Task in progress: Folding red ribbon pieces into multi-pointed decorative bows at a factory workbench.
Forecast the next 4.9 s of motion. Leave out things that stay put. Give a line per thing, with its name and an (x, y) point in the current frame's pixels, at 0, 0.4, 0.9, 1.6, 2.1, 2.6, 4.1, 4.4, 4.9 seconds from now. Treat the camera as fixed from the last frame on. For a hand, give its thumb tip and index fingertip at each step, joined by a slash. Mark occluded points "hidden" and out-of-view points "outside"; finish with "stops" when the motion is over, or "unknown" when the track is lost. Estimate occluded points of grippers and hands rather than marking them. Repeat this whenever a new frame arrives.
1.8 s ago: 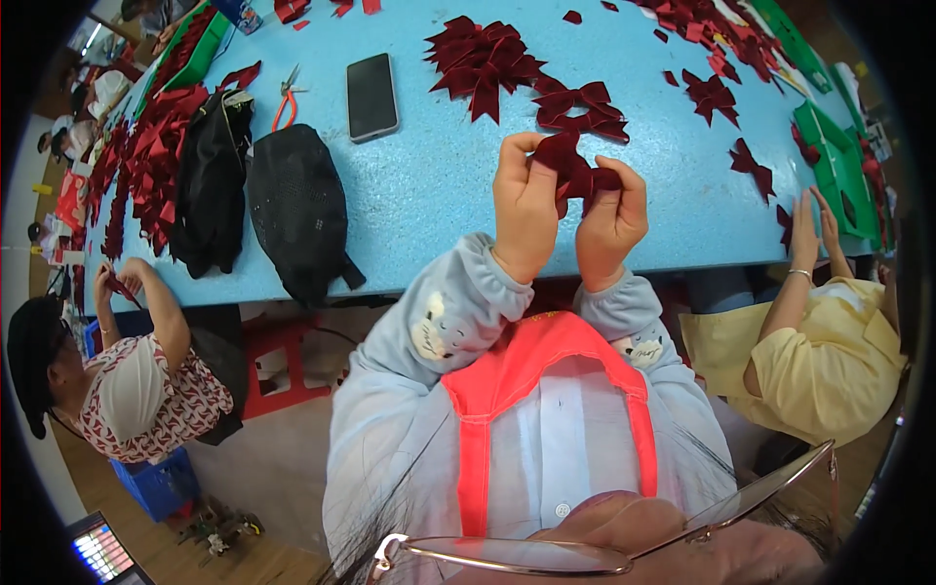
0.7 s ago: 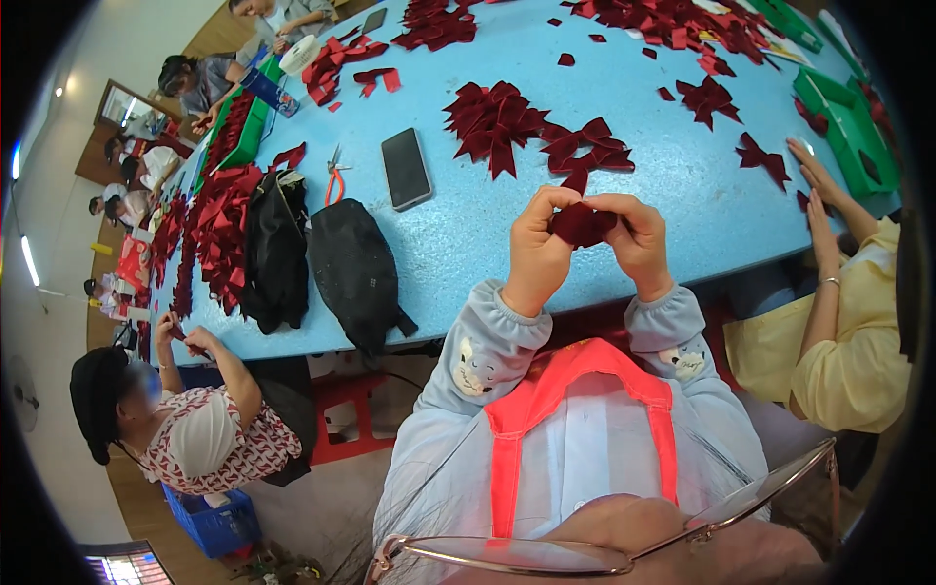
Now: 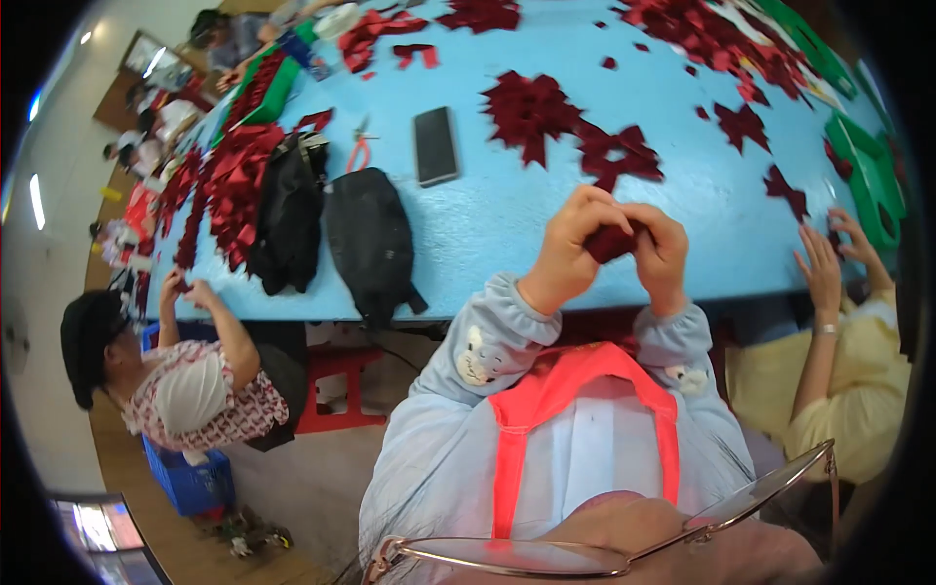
dark red velvet ribbon bow: (611, 240) (620, 232) (621, 228) (602, 222) (605, 219) (608, 225) (622, 223) (610, 226) (612, 228)
left hand: (620, 237)/(627, 227) (614, 225)/(620, 220) (616, 228)/(626, 219) (589, 196)/(606, 211) (592, 207)/(600, 203) (597, 218)/(605, 212) (609, 204)/(621, 210) (592, 193)/(609, 219) (592, 197)/(611, 223)

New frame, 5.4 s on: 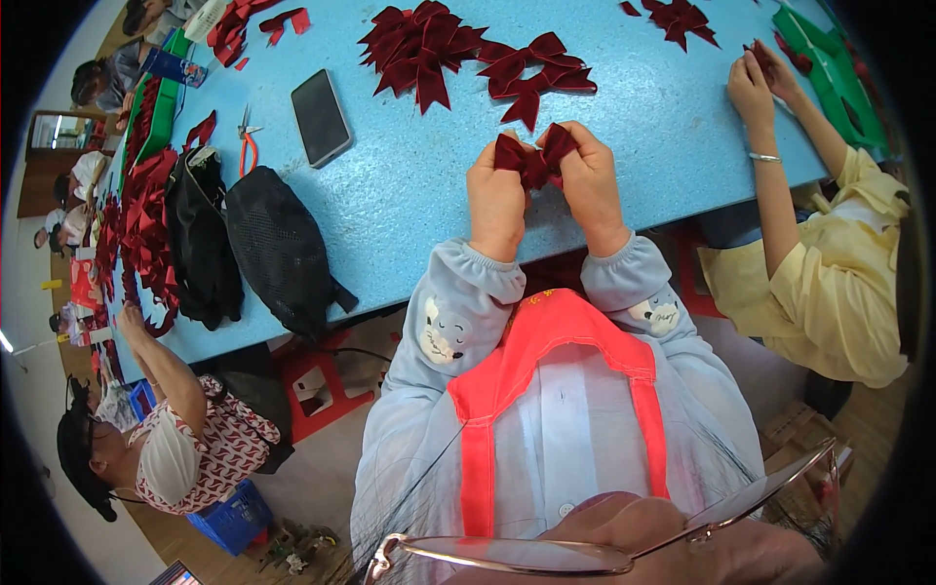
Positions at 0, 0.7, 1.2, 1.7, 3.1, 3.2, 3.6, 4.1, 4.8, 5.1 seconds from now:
dark red velvet ribbon bow: (535, 162) (545, 160) (547, 158) (533, 149) (565, 162) (563, 165) (578, 162) (580, 168) (584, 162) (591, 162)
left hand: (521, 151)/(533, 147) (527, 142)/(538, 148) (533, 139)/(550, 148) (521, 138)/(533, 147) (545, 144)/(559, 150) (547, 147)/(561, 154) (563, 145)/(574, 143) (570, 153)/(579, 151) (564, 152)/(573, 151) (560, 159)/(565, 152)
right hand: (559, 139)/(545, 144) (568, 136)/(555, 131) (581, 131)/(566, 117) (568, 160)/(565, 142) (588, 158)/(583, 125) (589, 157)/(584, 128) (592, 155)/(596, 140) (605, 144)/(596, 139) (613, 141)/(600, 135) (619, 141)/(605, 137)

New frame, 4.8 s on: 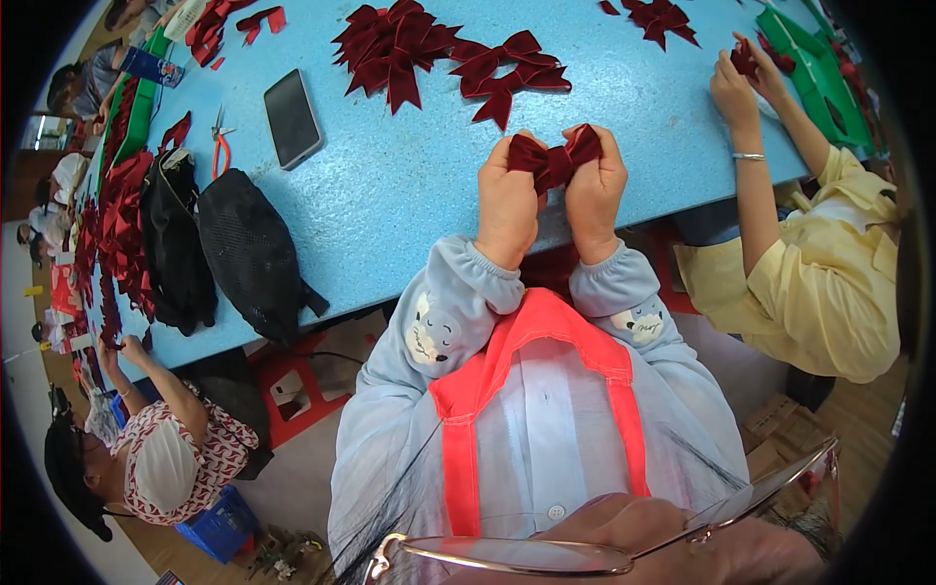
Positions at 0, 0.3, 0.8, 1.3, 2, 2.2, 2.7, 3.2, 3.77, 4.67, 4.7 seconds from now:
dark red velvet ribbon bow: (556, 161) (564, 161) (557, 162) (543, 151) (545, 149) (542, 154) (520, 152) (529, 170) (530, 178) (540, 196) (540, 197)
left hand: (536, 151)/(545, 150) (531, 158)/(537, 151) (541, 175)/(534, 165) (520, 154)/(512, 150) (508, 153)/(507, 150) (505, 153)/(509, 148) (501, 155)/(504, 149) (506, 182)/(498, 154) (510, 186)/(503, 147) (539, 206)/(532, 171) (539, 205)/(532, 173)
right hand: (587, 139)/(573, 134) (593, 139)/(578, 135) (588, 144)/(576, 137) (543, 162)/(539, 134) (543, 161)/(553, 131) (538, 169)/(547, 134) (546, 170)/(545, 132) (555, 171)/(554, 157) (554, 182)/(563, 166) (556, 194)/(572, 186) (556, 192)/(573, 184)

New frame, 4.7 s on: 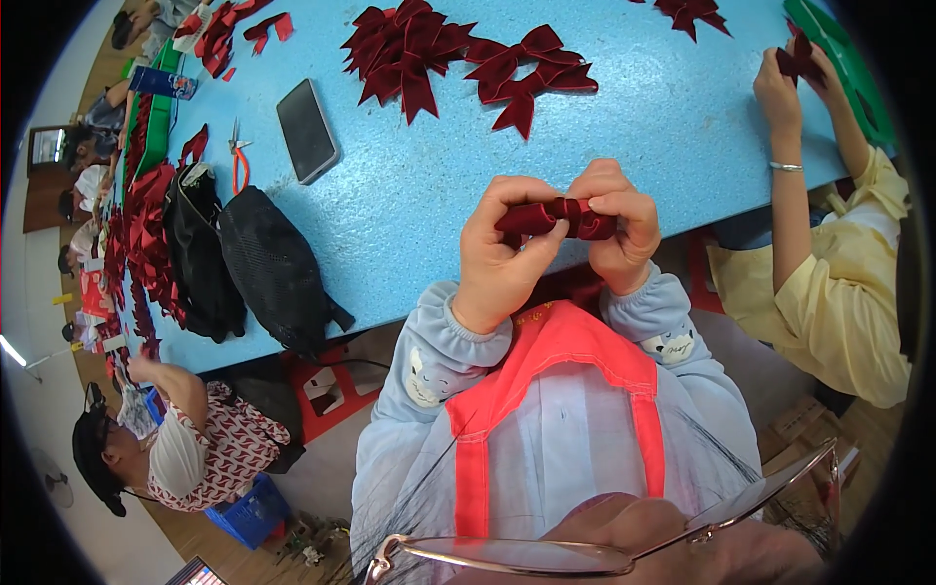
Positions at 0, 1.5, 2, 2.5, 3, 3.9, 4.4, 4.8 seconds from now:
dark red velvet ribbon bow: (565, 218) (568, 167) (567, 168) (552, 172) (559, 183) (559, 192) stops
left hand: (563, 226)/(555, 193) (540, 177)/(537, 177) (541, 192)/(551, 190) (543, 183)/(543, 176) (551, 194)/(548, 171) (546, 201)/(547, 183) (543, 198)/(540, 196) (549, 204)/(543, 195)
right hand: (582, 210)/(599, 206) (593, 180)/(578, 141) (579, 163)/(570, 136) (575, 172)/(566, 138) (578, 173)/(571, 146) (578, 175)/(569, 167) (569, 180)/(564, 179) (569, 186)/(569, 176)

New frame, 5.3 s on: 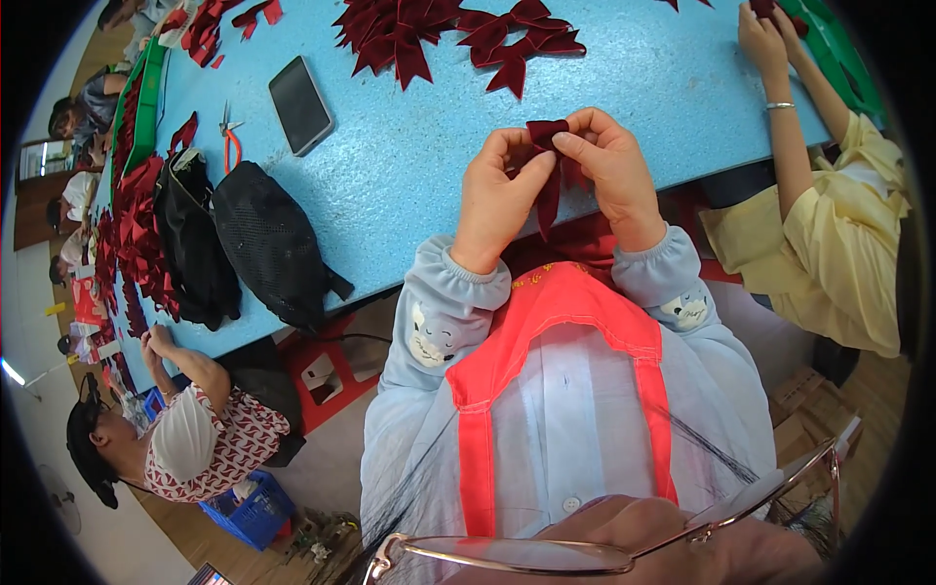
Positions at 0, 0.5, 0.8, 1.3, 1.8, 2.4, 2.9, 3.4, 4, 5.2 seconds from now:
dark red velvet ribbon bow: (551, 154) (547, 152) (535, 144) (553, 147) (571, 128) (550, 137) (558, 144) (572, 152) (584, 130) (559, 132)
left hand: (545, 159)/(537, 141) (535, 150)/(533, 133) (525, 144)/(518, 120) (546, 153)/(538, 118) (540, 151)/(537, 134) (538, 133)/(541, 123) (549, 141)/(553, 133) (572, 153)/(570, 141) (565, 149)/(559, 128) (544, 141)/(541, 143)
right hand: (562, 136)/(567, 129) (573, 128)/(574, 123) (577, 143)/(568, 128) (590, 145)/(582, 125) (596, 119)/(594, 110) (596, 127)/(584, 99) (586, 136)/(576, 110) (590, 141)/(578, 119) (617, 107)/(603, 100) (572, 127)/(556, 114)

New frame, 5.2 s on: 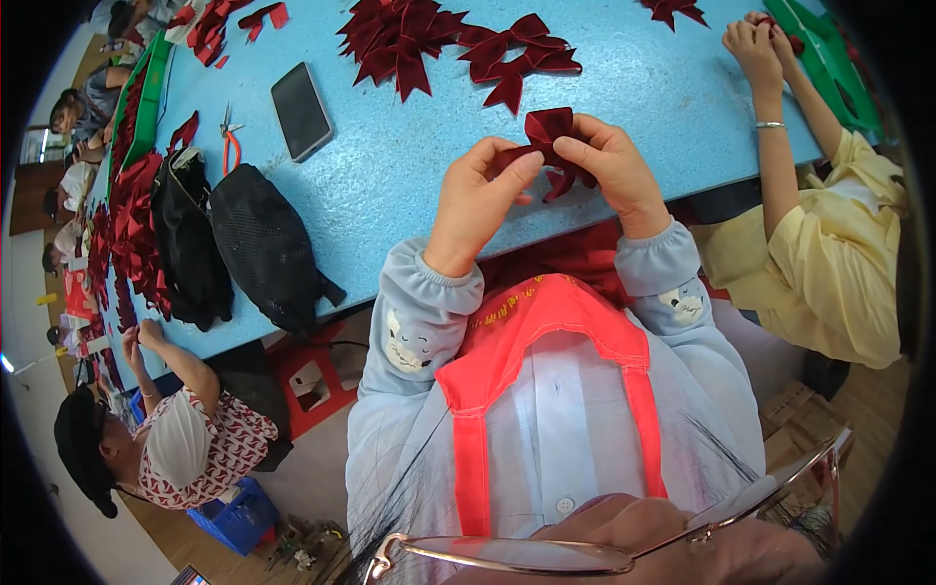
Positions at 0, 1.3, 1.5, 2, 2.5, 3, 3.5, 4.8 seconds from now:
dark red velvet ribbon bow: (551, 149) (529, 156) (532, 147) (522, 158) (511, 164) (508, 169) (504, 172) (505, 143)
left hand: (536, 158)/(534, 159) (522, 154)/(518, 131) (509, 147)/(507, 131) (506, 149)/(504, 139) (486, 153)/(501, 142) (485, 168)/(498, 135) (482, 166)/(491, 144) (502, 161)/(495, 166)
right hand: (564, 144)/(549, 131) (542, 170)/(528, 125) (545, 150)/(536, 115) (531, 154)/(525, 145) (515, 161)/(518, 165) (511, 174)/(520, 171) (509, 182)/(516, 178) (514, 137)/(507, 134)

